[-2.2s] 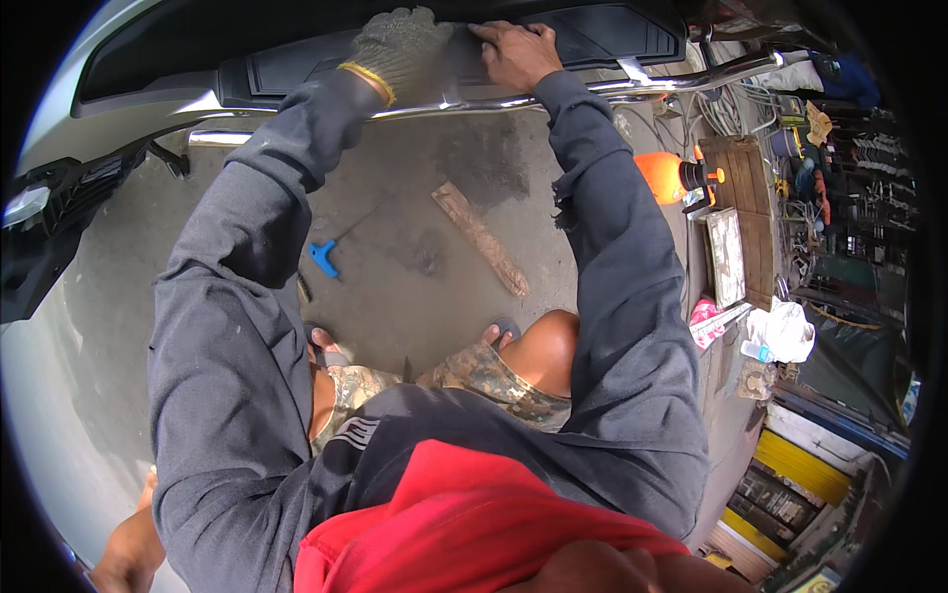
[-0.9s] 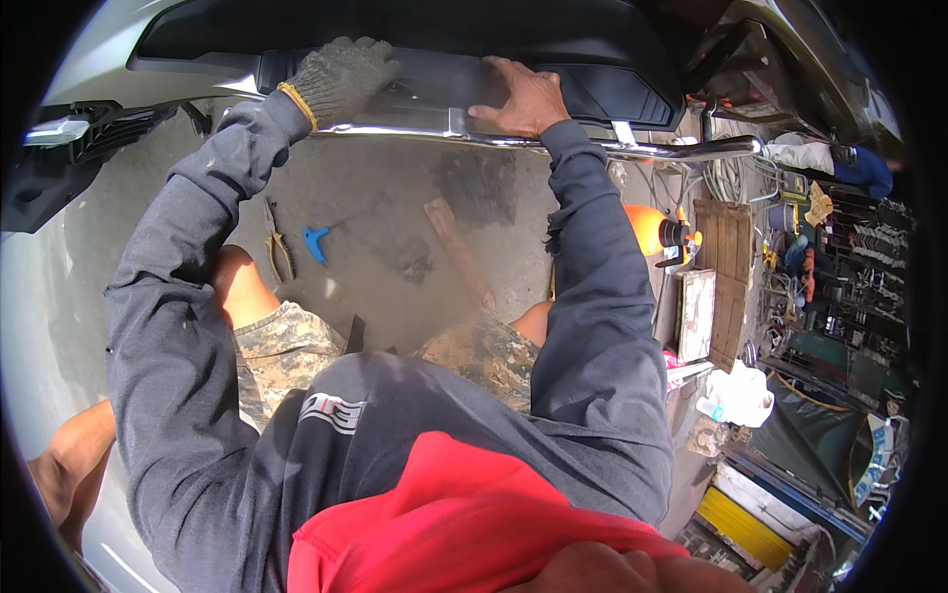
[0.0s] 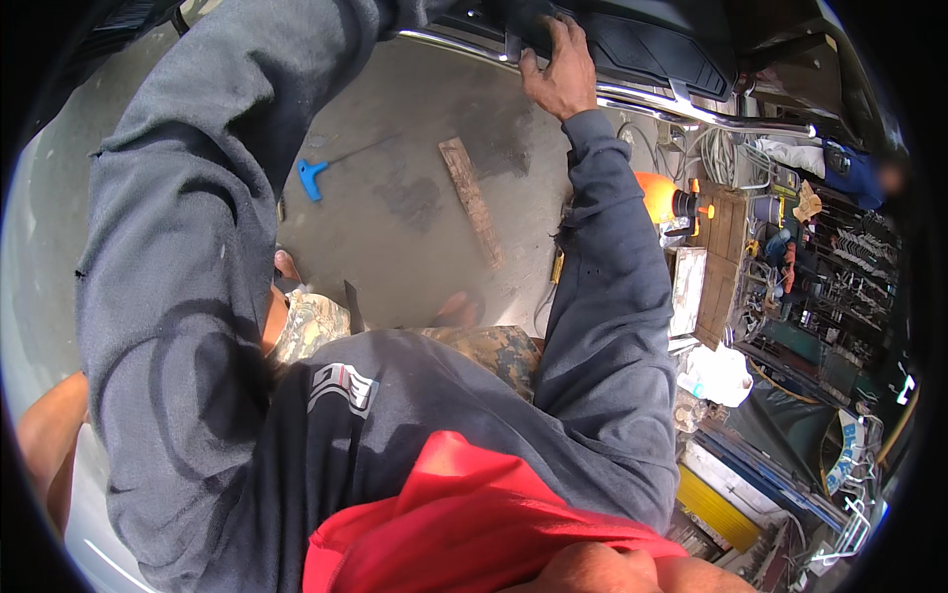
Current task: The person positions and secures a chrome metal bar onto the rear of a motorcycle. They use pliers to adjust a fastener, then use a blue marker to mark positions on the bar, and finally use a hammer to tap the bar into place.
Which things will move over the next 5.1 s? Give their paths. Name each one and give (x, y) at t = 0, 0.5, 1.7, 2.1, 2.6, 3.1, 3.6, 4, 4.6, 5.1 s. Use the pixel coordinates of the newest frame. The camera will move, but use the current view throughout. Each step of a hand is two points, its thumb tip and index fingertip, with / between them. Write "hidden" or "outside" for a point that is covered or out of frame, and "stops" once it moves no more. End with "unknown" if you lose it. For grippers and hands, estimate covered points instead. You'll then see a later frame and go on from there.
blue T-handle hex key: (313, 176) (313, 176) hidden (398, 134) (560, 116) (498, 123) stops
left hand: (507, 14)/outside (496, 15)/outside (538, 45)/(529, 15) (531, 37)/(524, 6) (520, 24)/outside (484, 17)/outside (496, 18)/outside (510, 11)/(504, 1) (510, 41)/(517, 14) (516, 49)/(524, 17)
right hand: (519, 49)/(538, 9) (485, 82)/(502, 32) (306, 195)/(310, 153) (398, 144)/(408, 120) (570, 129)/(569, 127) (549, 20)/outside (539, 26)/(530, 2) (534, 30)/(531, 8) (538, 30)/(541, 23) (547, 34)/(546, 26)

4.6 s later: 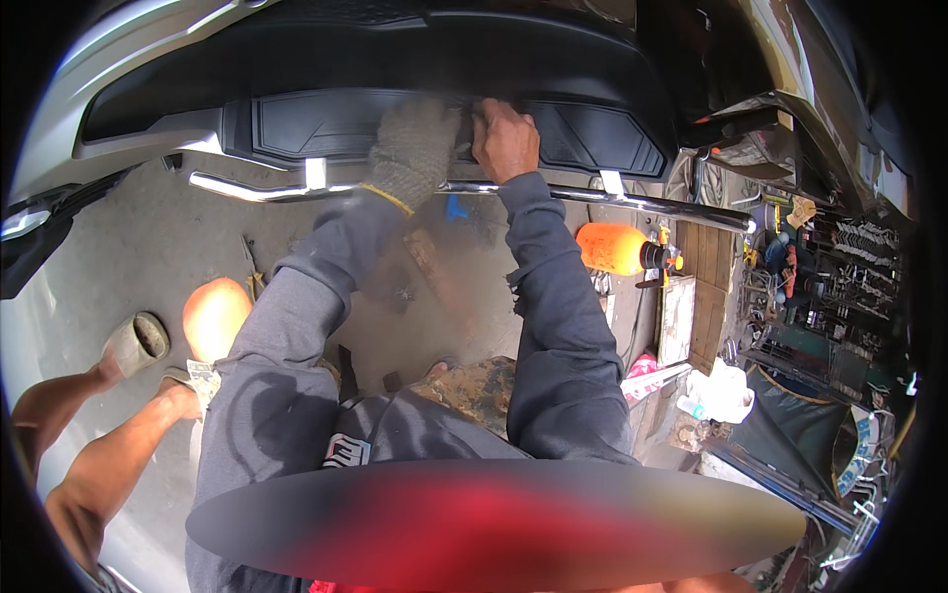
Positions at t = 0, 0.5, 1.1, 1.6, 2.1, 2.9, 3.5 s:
left hand: (449, 142)/(453, 109) (454, 151)/(459, 113) (463, 142)/(463, 106) (459, 148)/(466, 106) (438, 152)/(452, 118) (423, 155)/(436, 116) (410, 159)/(426, 122)
right hand: (477, 121)/(479, 112) (486, 124)/(484, 115) (481, 120)/(492, 117) (488, 125)/(515, 121) (463, 131)/(496, 110) (461, 119)/(477, 130) (452, 107)/(466, 118)

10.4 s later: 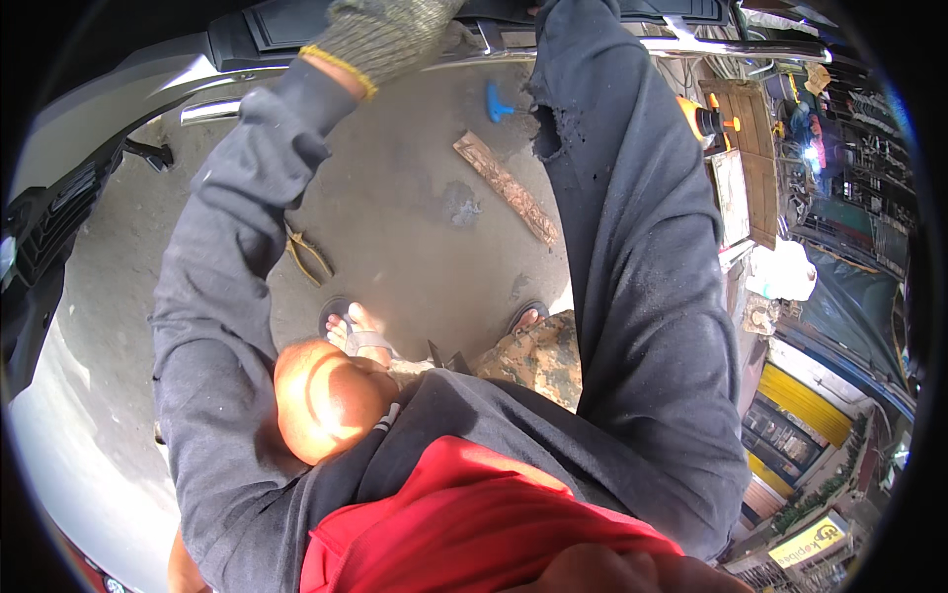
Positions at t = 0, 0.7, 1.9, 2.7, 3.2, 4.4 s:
blue T-handle hex key: (498, 104) (487, 98) (544, 125) (490, 133) (451, 142) (435, 134)
left hand: (453, 29)/(450, 6) (442, 12)/(450, 0) (446, 12)/outside (454, 15)/outside (430, 19)/(425, 10) outside
right hand: outside (473, 118)/(494, 101) (523, 121)/(530, 98) (483, 128)/(494, 102) (433, 139)/(448, 105) (415, 130)/(436, 102)

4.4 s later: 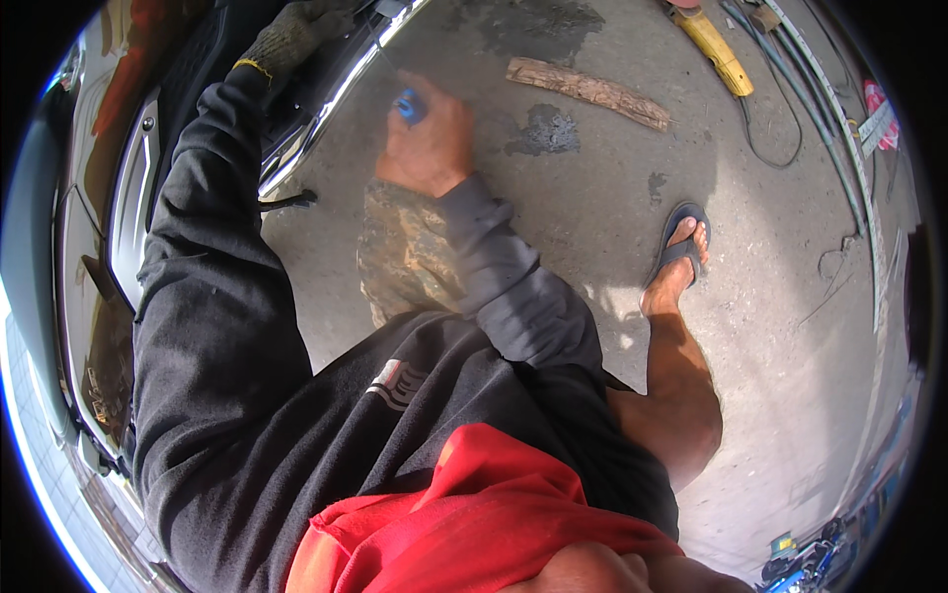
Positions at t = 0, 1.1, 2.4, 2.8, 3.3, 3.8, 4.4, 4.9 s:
blue T-handle hex key: (407, 104) (344, 77) (428, 24) (488, 123) (435, 101) (431, 93) (404, 90) (314, 98)
left hand: (340, 24)/(339, 11) (355, 37)/(356, 18) (362, 13)/(353, 6) (369, 29)/(359, 9) (352, 22)/(346, 5) (334, 21)/(328, 9) (346, 20)/(343, 7) (359, 22)/(358, 4)
right hand: (392, 111)/(401, 78) (354, 89)/(371, 74) (402, 26)/(398, 36) (477, 115)/(485, 75) (416, 108)/(421, 74) (413, 104)/(417, 72) (396, 103)/(399, 80) (345, 96)/(351, 75)

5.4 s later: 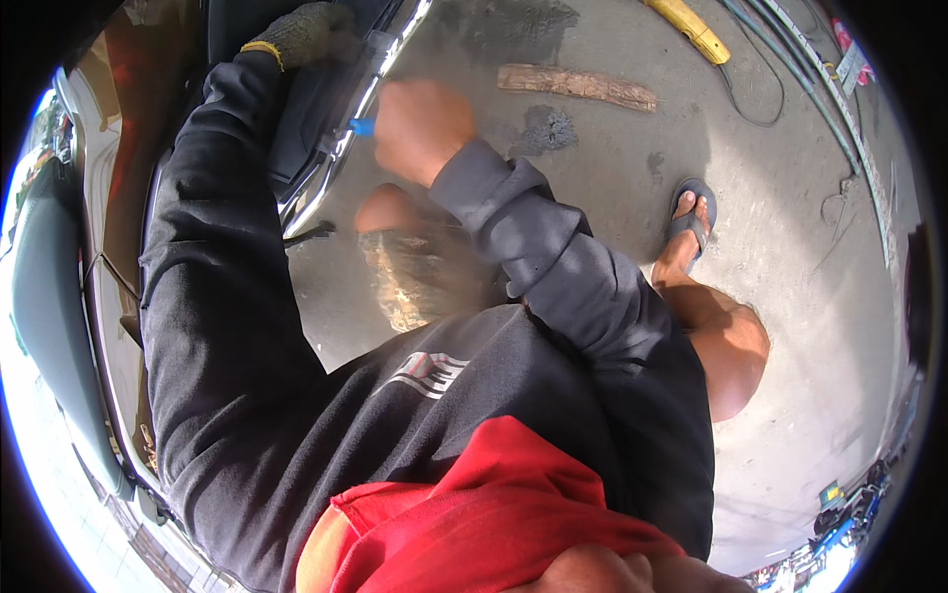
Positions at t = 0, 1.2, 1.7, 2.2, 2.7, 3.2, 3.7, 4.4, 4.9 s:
blue T-handle hex key: (364, 127) (506, 275) hidden hidden hidden hidden hidden hidden hidden
left hand: (351, 34)/(346, 31) (355, 115)/(336, 91) (352, 124)/(324, 99) (340, 143)/(313, 122) (314, 132)/(305, 129) (317, 140)/(304, 129) (327, 156)/(306, 141) (333, 119)/(299, 110) (330, 136)/(299, 122)
right hand: (389, 137)/(390, 131) (465, 134)/(461, 100) (375, 103)/(347, 82) (341, 116)/(335, 103) (337, 112)/(330, 103) (345, 108)/(337, 100) (338, 111)/(345, 97) (324, 96)/(319, 94) (310, 93)/(323, 70)

